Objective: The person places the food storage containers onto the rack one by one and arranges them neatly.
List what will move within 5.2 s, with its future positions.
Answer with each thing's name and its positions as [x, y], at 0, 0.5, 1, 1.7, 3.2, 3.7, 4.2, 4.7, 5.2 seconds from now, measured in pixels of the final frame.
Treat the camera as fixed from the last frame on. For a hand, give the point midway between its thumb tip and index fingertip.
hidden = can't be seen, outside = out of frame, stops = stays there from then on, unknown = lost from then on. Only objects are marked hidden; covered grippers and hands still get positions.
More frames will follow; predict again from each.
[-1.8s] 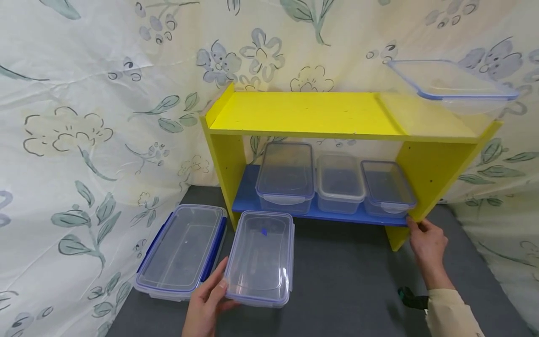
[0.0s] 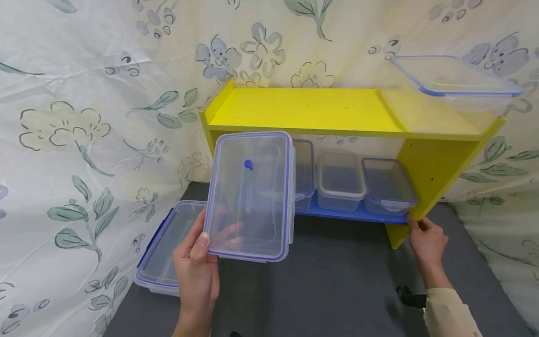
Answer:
small clear container with a blue vent on its lid: [251, 197] [242, 172] [240, 153] [245, 126] [243, 107] [256, 103] [257, 102] [267, 97] [282, 94]
left hand: [210, 220] [201, 198] [197, 177] [202, 146] [199, 99] [214, 95] [228, 94] [240, 92] [255, 92]

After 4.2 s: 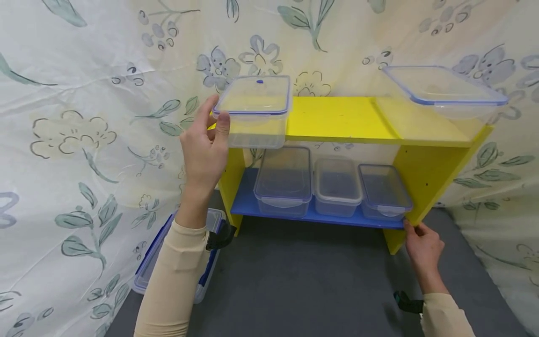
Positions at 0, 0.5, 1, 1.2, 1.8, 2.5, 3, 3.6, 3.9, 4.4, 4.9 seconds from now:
small clear container with a blue vent on its lid: [254, 110] [265, 106] [280, 102] [283, 102] [301, 101] [328, 101] [348, 101] [359, 102] stops
left hand: [227, 103] [239, 101] [253, 100] [258, 100] [277, 100] [303, 100] [325, 102] [334, 102] [335, 103] [328, 105] [296, 113]

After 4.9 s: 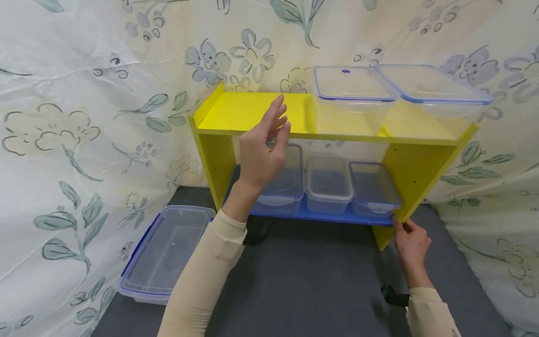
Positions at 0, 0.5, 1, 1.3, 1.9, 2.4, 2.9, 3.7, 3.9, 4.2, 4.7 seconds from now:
left hand: [288, 110] [272, 145] [247, 175] [227, 194] [203, 220] [173, 233] [136, 251] [125, 275] [130, 274] [134, 268] [132, 269]

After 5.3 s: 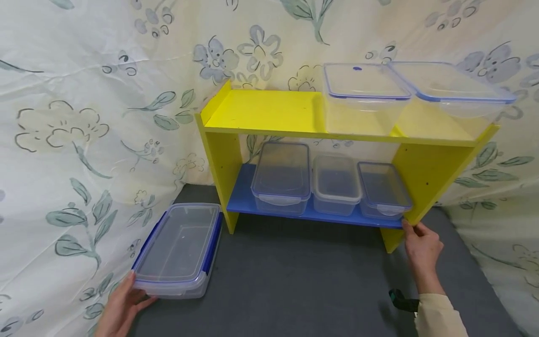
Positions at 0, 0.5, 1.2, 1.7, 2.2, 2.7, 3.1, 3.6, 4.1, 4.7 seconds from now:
large clear container with dark blue side latches: [179, 249] [179, 249] [180, 250] [178, 252] [174, 250] [166, 244] [164, 239] [158, 236] [145, 226] [151, 214]
left hand: [139, 269] [137, 265] [134, 264] [137, 264] [131, 266] [120, 263] [113, 261] [102, 259] [82, 254] [80, 241]

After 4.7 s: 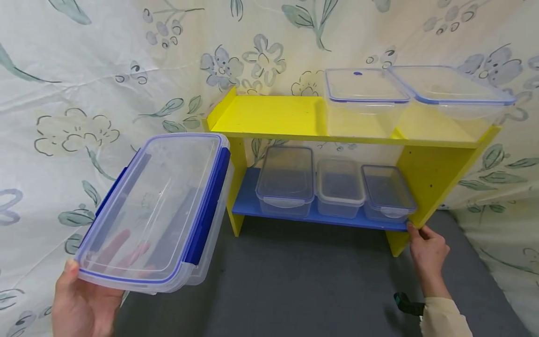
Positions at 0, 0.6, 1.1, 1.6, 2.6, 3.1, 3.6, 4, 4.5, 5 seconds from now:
large clear container with dark blue side latches: [159, 213] [167, 198] [186, 182] [197, 173] [218, 146] [232, 127] [245, 115] [251, 111] [257, 103] [267, 99]
left hand: [92, 238] [95, 228] [109, 212] [112, 202] [135, 159] [155, 136] [174, 110] [189, 109] [224, 117] [241, 122]

